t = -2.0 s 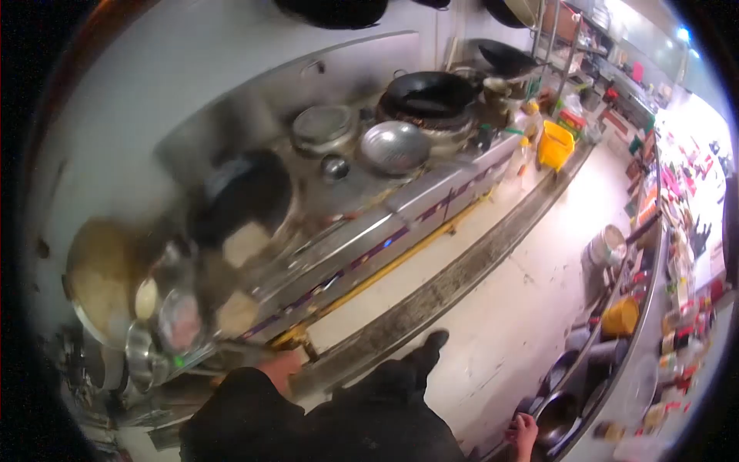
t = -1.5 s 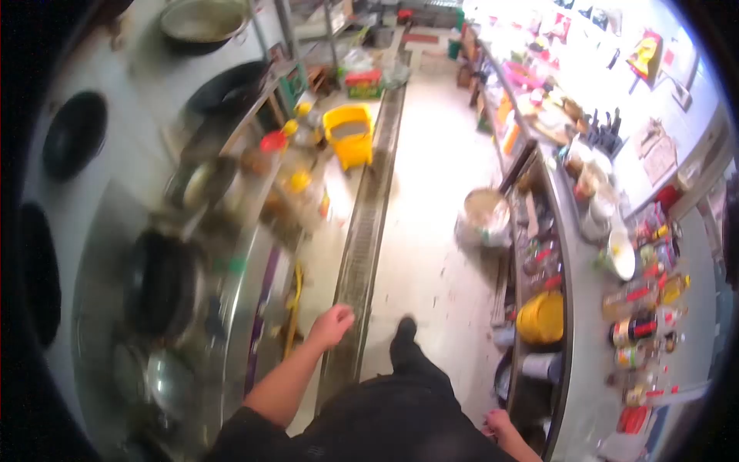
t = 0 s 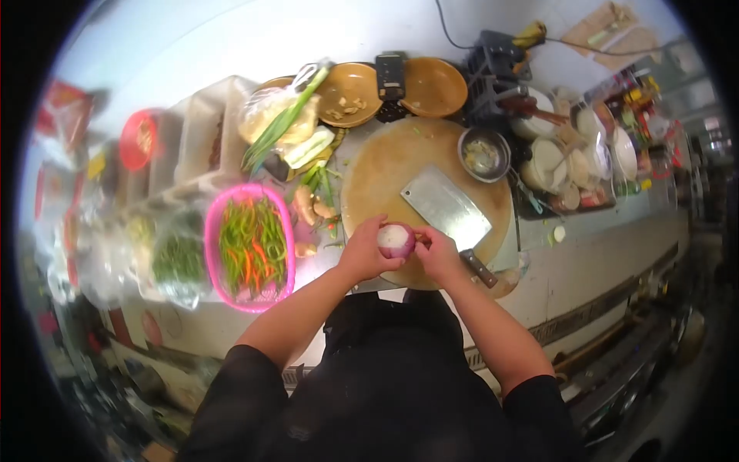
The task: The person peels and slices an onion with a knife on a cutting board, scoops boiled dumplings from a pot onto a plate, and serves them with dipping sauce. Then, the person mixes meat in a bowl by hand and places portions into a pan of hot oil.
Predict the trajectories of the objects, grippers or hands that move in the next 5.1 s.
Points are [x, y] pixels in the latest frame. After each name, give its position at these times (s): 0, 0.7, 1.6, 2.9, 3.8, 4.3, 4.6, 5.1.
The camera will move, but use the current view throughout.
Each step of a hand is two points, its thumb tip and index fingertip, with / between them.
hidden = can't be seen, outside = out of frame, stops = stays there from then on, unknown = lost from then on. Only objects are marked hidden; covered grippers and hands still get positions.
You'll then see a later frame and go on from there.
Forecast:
red onion: [395, 240] [475, 264] [505, 269] [523, 318] [524, 325] stops
left hand: [398, 260]/[385, 216] [474, 281]/[481, 248] [510, 262]/[503, 245] [520, 338]/[525, 308] [527, 341]/[528, 319] stops
right hand: [420, 244]/[418, 232] [537, 291]/[538, 282] [505, 319]/[513, 317] [541, 323]/[545, 316] [542, 326]/[544, 318] [540, 332]/[544, 325] [539, 335]/[541, 328] [541, 337]/[545, 335]

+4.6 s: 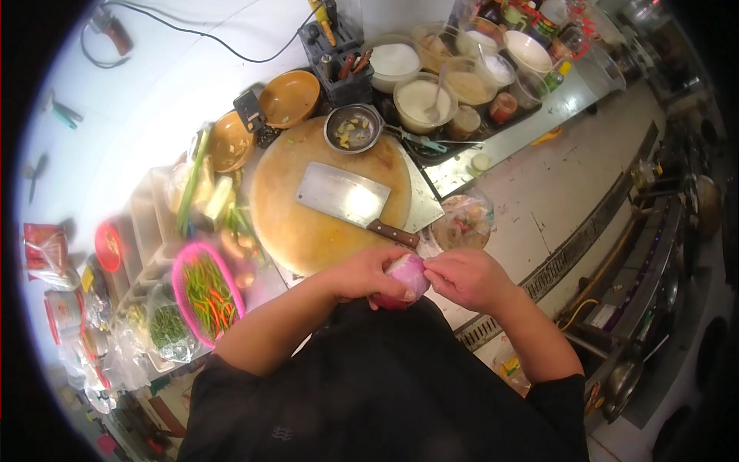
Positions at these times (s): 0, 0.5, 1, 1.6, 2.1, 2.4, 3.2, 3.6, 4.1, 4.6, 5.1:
red onion: [405, 280] [406, 276] [405, 273] [408, 266] [415, 267] [414, 274] [412, 274] [411, 275] [421, 261] [388, 244] [385, 242]
left hand: [411, 296]/[419, 268] [415, 295]/[418, 262] [403, 303]/[416, 248] [402, 294]/[416, 244] [413, 282]/[422, 253] [413, 284]/[417, 260] [413, 289]/[415, 258] [404, 305]/[423, 250] [404, 284]/[414, 224] [367, 241]/[388, 217] [374, 246]/[388, 210]
right hand: [433, 277]/[432, 269] [435, 279]/[439, 275] [449, 248]/[455, 247] [500, 218]/[502, 218] [445, 273]/[445, 262] [445, 275]/[444, 268] [441, 270]/[446, 268] [484, 230]/[487, 229] [452, 241]/[437, 243] [447, 229]/[434, 234] [415, 245]/[416, 254]

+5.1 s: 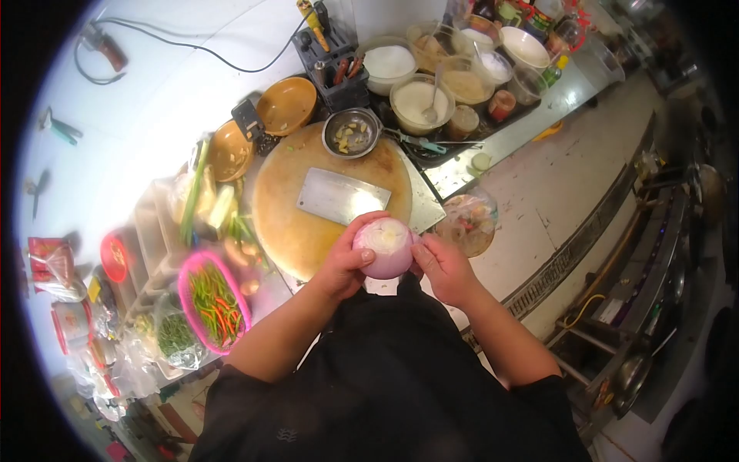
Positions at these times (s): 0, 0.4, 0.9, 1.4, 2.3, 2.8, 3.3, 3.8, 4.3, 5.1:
left hand: [371, 253]/[386, 215] [333, 226]/[386, 213] [366, 212]/[371, 208] [406, 266]/[378, 207] [407, 276]/[391, 218] [403, 273]/[381, 219] [400, 263]/[375, 217] [393, 253]/[377, 216] [390, 256]/[376, 212] [369, 252]/[380, 222]
right hand: [414, 250]/[416, 259] [428, 243]/[415, 241] [420, 243]/[405, 243] [414, 257]/[408, 237] [417, 259]/[407, 243] [416, 257]/[405, 246] [410, 263]/[400, 246] [410, 258]/[405, 236] [416, 251]/[404, 232] [417, 256]/[406, 237]

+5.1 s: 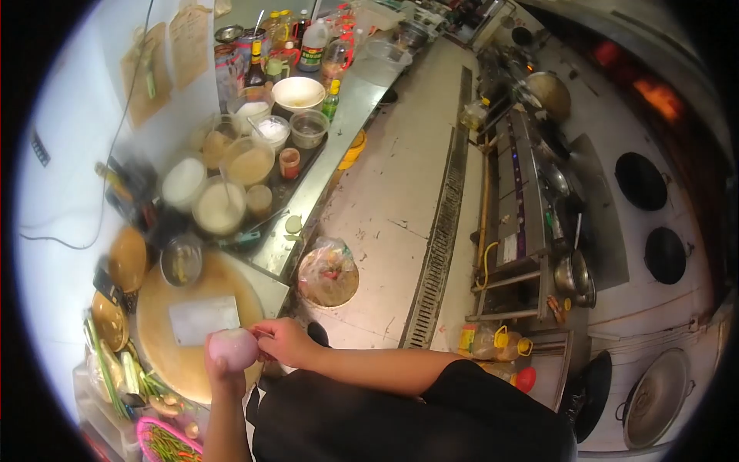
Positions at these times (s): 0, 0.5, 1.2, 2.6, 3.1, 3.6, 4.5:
red onion: [234, 349] [241, 344] [241, 346] [198, 378] [176, 367] [181, 360] [176, 329]
cleaver with wooden handle: [204, 320] [204, 320] [204, 320] [199, 325] [208, 331] [194, 365] [222, 344]
left hand: [220, 363]/[224, 333] [225, 354]/[229, 326] [257, 360]/[225, 325] [214, 386]/[183, 373] [189, 379]/[164, 367] [197, 369]/[175, 360] [175, 347]/[168, 332]
right hand: [260, 344]/[246, 334] [266, 338]/[258, 337] [269, 346]/[263, 342] [247, 342]/[225, 323] [244, 347]/[241, 331] [228, 374]/[234, 368] [267, 365]/[267, 359]

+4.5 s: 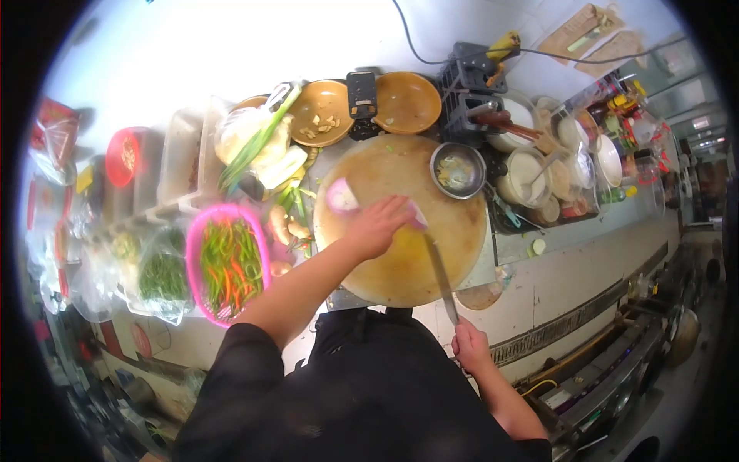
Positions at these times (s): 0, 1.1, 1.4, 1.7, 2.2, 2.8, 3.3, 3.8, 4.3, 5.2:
red onion: [413, 216] [423, 238] [425, 233] [422, 226] [431, 245] [423, 243] [419, 249] [419, 254] [424, 248] [399, 211]
cleaver with wooden handle: [440, 274] [457, 267] [456, 266] [458, 266] [456, 265] [449, 261] [440, 256] [437, 260] [432, 265] [415, 229]
left hand: [389, 222]/[402, 207] [413, 256]/[423, 235] [421, 247]/[416, 233] [417, 236]/[417, 218] [423, 251]/[432, 243] [419, 253]/[422, 236] [415, 257]/[412, 245] [416, 254]/[405, 251] [416, 260]/[406, 256] [392, 197]/[394, 191]
right hand: [454, 327]/[450, 318] [470, 312]/[460, 329] [469, 313]/[459, 329] [472, 310]/[464, 326] [475, 310]/[469, 309] [465, 308]/[458, 308] [456, 299]/[450, 300] [452, 304]/[447, 302] [451, 311]/[443, 311] [431, 279]/[420, 303]

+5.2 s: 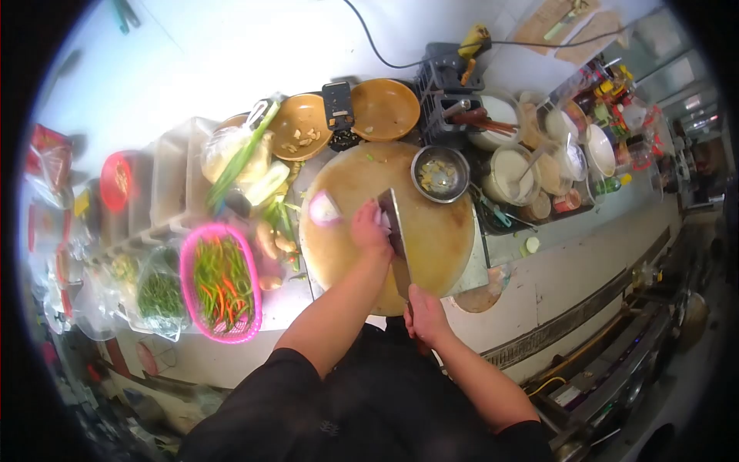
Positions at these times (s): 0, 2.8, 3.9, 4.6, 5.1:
red onion: [382, 219] [695, 210] [700, 187] [694, 169] hidden
left hand: [373, 206]/[376, 200] [696, 206]/[697, 209] [699, 184]/[700, 186] [694, 166]/[694, 167] [692, 168]/[692, 166]
right hand: [415, 287]/[406, 312] [660, 285]/[658, 287] [681, 241]/[680, 242] [690, 219]/[689, 220] [699, 194]/[698, 194]

